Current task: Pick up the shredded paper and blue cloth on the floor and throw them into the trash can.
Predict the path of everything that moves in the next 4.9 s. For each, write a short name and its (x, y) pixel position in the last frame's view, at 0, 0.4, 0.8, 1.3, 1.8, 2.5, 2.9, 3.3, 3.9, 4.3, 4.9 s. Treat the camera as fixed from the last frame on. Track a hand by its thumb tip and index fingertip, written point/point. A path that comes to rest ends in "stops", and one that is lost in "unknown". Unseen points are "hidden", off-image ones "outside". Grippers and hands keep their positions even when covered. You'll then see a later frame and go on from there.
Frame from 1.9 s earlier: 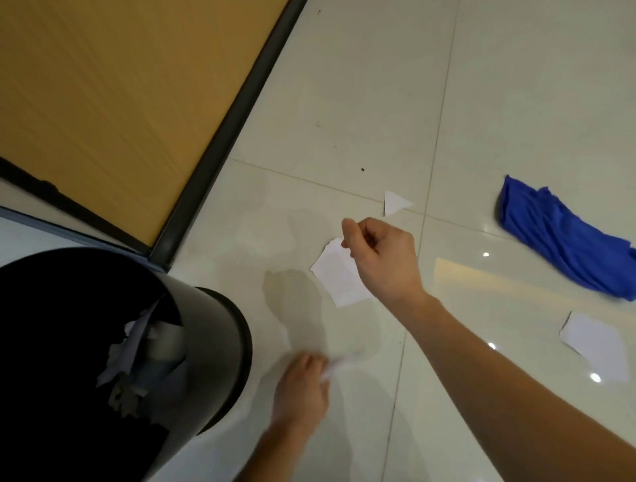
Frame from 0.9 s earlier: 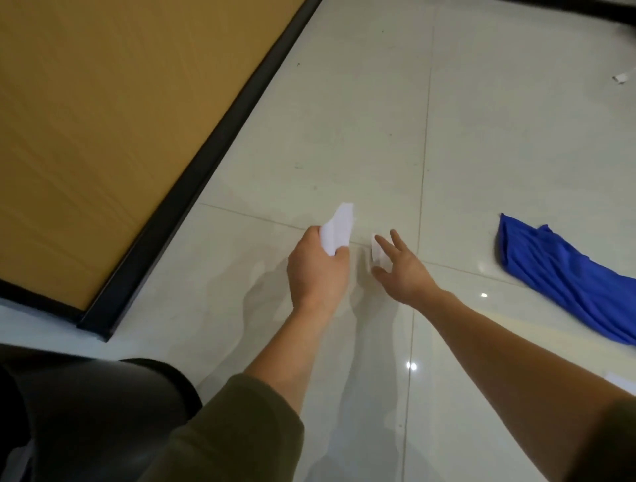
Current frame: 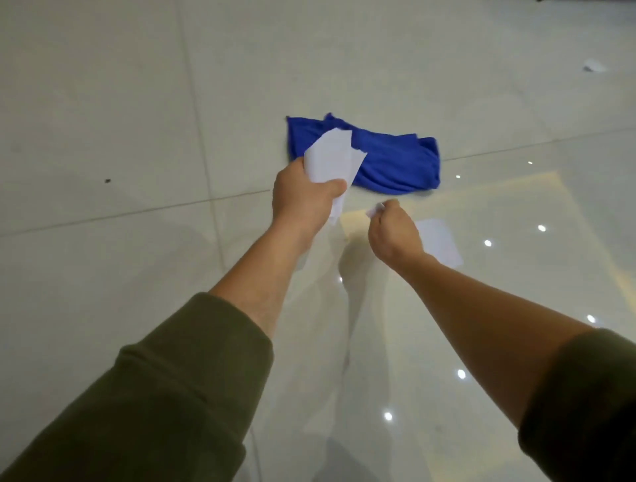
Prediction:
blue cloth: (378, 157) (378, 157) (378, 157) (359, 154) (252, 138) hidden hidden hidden hidden hidden hidden
large white paper piece: (331, 164) (338, 187) (341, 156) (289, 194) (199, 160) hidden hidden hidden hidden hidden hidden
small triangular paper scrap: (376, 210) (410, 231) hidden hidden hidden hidden hidden hidden hidden hidden hidden
four-sided white paper piece: (439, 242) (405, 236) (352, 167) hidden hidden hidden hidden hidden hidden hidden hidden
left hand: (341, 181)/(325, 168) (338, 209)/(324, 195) (350, 164)/(364, 178) (278, 203)/(284, 199) (197, 179)/(202, 162) unknown
right hand: (379, 206)/(379, 212) (411, 237)/(418, 237) (332, 183)/(336, 180) (349, 183)/(368, 143) (260, 113)/(253, 94) unknown

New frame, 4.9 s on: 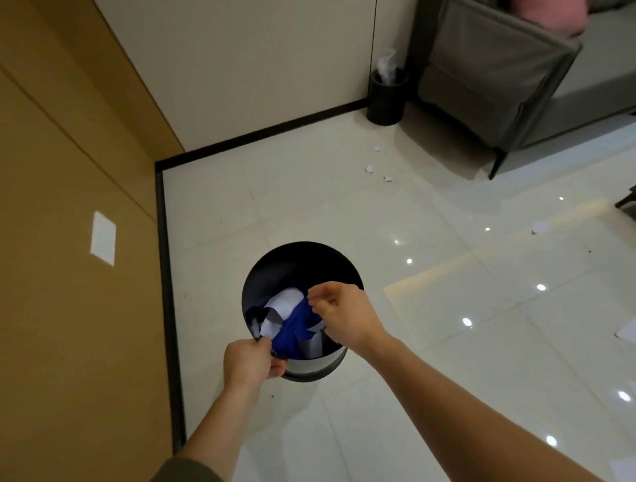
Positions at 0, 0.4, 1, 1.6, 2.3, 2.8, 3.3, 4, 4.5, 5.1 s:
black and steel trash can: (302, 308) (341, 214) (351, 139) (334, 122) (337, 129) stops
blue cloth: (295, 330) (328, 202) (352, 119) (338, 113) (339, 131) stops
large white paper piece: (280, 308) (320, 190) (343, 120) (327, 118) (330, 135) stops
small crumpled paper scrap: (377, 149) (377, 149) (377, 149) (377, 149) (377, 149) (377, 149) (380, 151) (382, 152) (390, 126) hidden
small crumpled paper scrap: (388, 179) (388, 179) (388, 179) (388, 179) (388, 179) (388, 179) (388, 179) (384, 173) (387, 122) hidden
left hand: (267, 347)/(277, 354) (305, 197)/(313, 204) (333, 109)/(337, 112) (322, 104)/(325, 108) (327, 123)/(327, 134) (374, 170)/(378, 165) (379, 149)/(379, 150) (382, 149)/(381, 148) (389, 113)/(391, 120) (339, 113)/(339, 111)
right hand: (320, 298)/(307, 291) (347, 169)/(342, 168) (372, 74)/(371, 76) (381, 50)/(377, 61) (386, 99)/(383, 108) (392, 136)/(388, 143) (392, 144)/(390, 149) (389, 173)/(387, 172) (389, 122)/(392, 121) (333, 119)/(337, 120)

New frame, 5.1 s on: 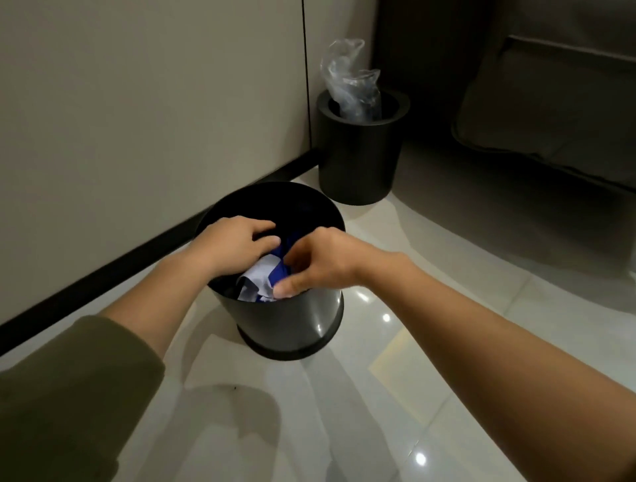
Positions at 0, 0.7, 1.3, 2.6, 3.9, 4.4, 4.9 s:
black and steel trash can: (278, 273) (348, 251) outside outside outside stops
blue cloth: (281, 266) (363, 250) outside outside outside stops
large white paper piece: (258, 276) hidden hidden outside outside stops
left hand: (278, 238)/(275, 221) (343, 247)/(337, 252) outside outside outside outside outside
right hand: (269, 288)/(282, 270) (384, 282)/(378, 269) outside outside outside outside outside

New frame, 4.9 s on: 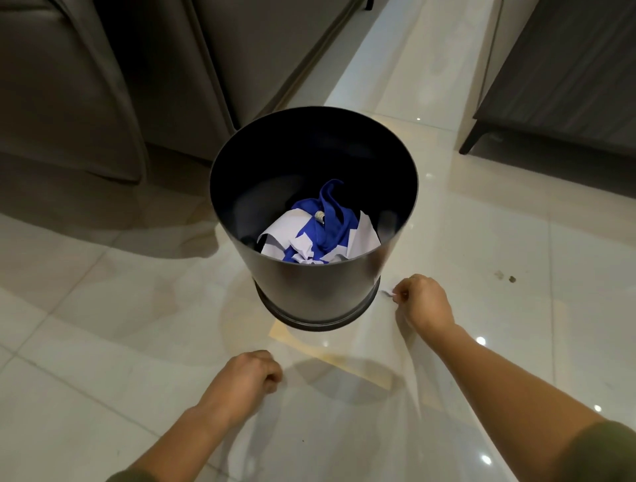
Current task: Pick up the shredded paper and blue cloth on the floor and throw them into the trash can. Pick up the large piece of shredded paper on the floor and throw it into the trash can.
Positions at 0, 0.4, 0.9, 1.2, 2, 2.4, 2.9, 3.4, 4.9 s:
black and steel trash can: (314, 217) (314, 217) (314, 217) (311, 215) (562, 260) (536, 290) stops
blue cloth: (326, 224) (326, 224) (326, 224) (346, 208) outside outside stops
pointed white paper scrap: (390, 294) (478, 163) (317, 237) hidden hidden hidden hidden hidden hidden
left hand: (274, 374)/(281, 379) (291, 360)/(302, 366) (327, 190)/(331, 196) (363, 258)/(358, 246) outside outside outside outside outside
right hand: (406, 298)/(396, 298) (468, 168)/(467, 167) (334, 169)/(326, 160) (476, 172)/(458, 163) outside outside outside outside outside

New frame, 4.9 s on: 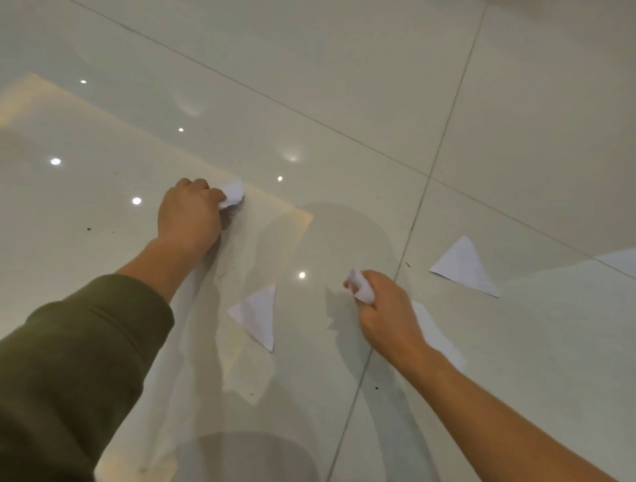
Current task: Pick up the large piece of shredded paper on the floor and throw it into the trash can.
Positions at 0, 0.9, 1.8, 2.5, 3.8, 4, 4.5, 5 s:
triangular white paper piece: (231, 194) (293, 354) (165, 330) hidden hidden hidden hidden hidden
triangular white paper piece: (255, 315) (285, 332) hidden hidden hidden hidden hidden hidden
triangular white paper piece: (361, 286) (441, 308) (286, 228) hidden hidden hidden hidden hidden
long white paper piece: (435, 333) (435, 314) hidden hidden hidden hidden hidden hidden
triangular white paper piece: (464, 267) (464, 267) (282, 241) hidden hidden hidden hidden hidden
left hand: (217, 207)/(213, 200) (283, 338)/(281, 338) (200, 299)/(204, 292) unknown
right hand: (349, 285)/(345, 289) (434, 324)/(447, 314) (263, 237)/(283, 226) unknown

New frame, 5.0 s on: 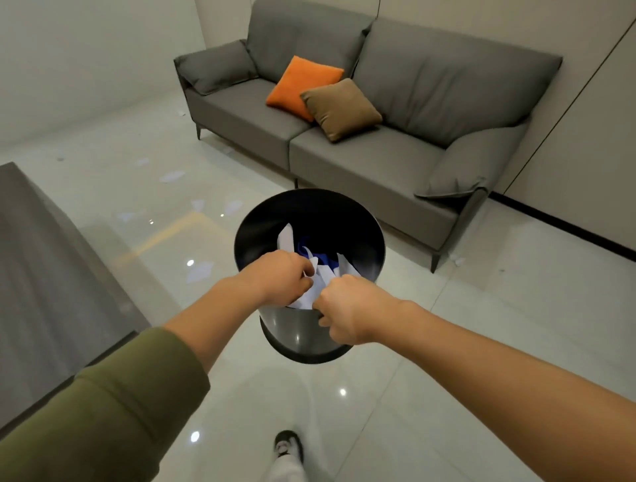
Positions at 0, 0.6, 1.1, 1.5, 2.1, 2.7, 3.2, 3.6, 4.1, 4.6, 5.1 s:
black and steel trash can: (309, 273) (419, 219) (561, 231) (616, 219) (601, 244) (567, 280) stops
blue cloth: (320, 259) (447, 192) (600, 207) outside (606, 239) (567, 277) (557, 274) stops
left hand: (311, 273)/(315, 265) (450, 192)/(449, 194) (606, 202)/(598, 208) outside (609, 231)/(605, 234) (565, 272)/(562, 276) (567, 259)/(568, 262) (520, 240)/(520, 240) (466, 265)/(458, 254) (505, 261)/(507, 256) (504, 264)/(499, 263)
right hand: (323, 311)/(326, 316) (453, 217)/(448, 222) (620, 221)/(611, 226) outside (611, 249)/(611, 252) (566, 287)/(566, 289) (559, 276)/(562, 278) (537, 245)/(537, 251) (509, 258)/(511, 266) (504, 271)/(509, 276) (507, 273)/(508, 280)

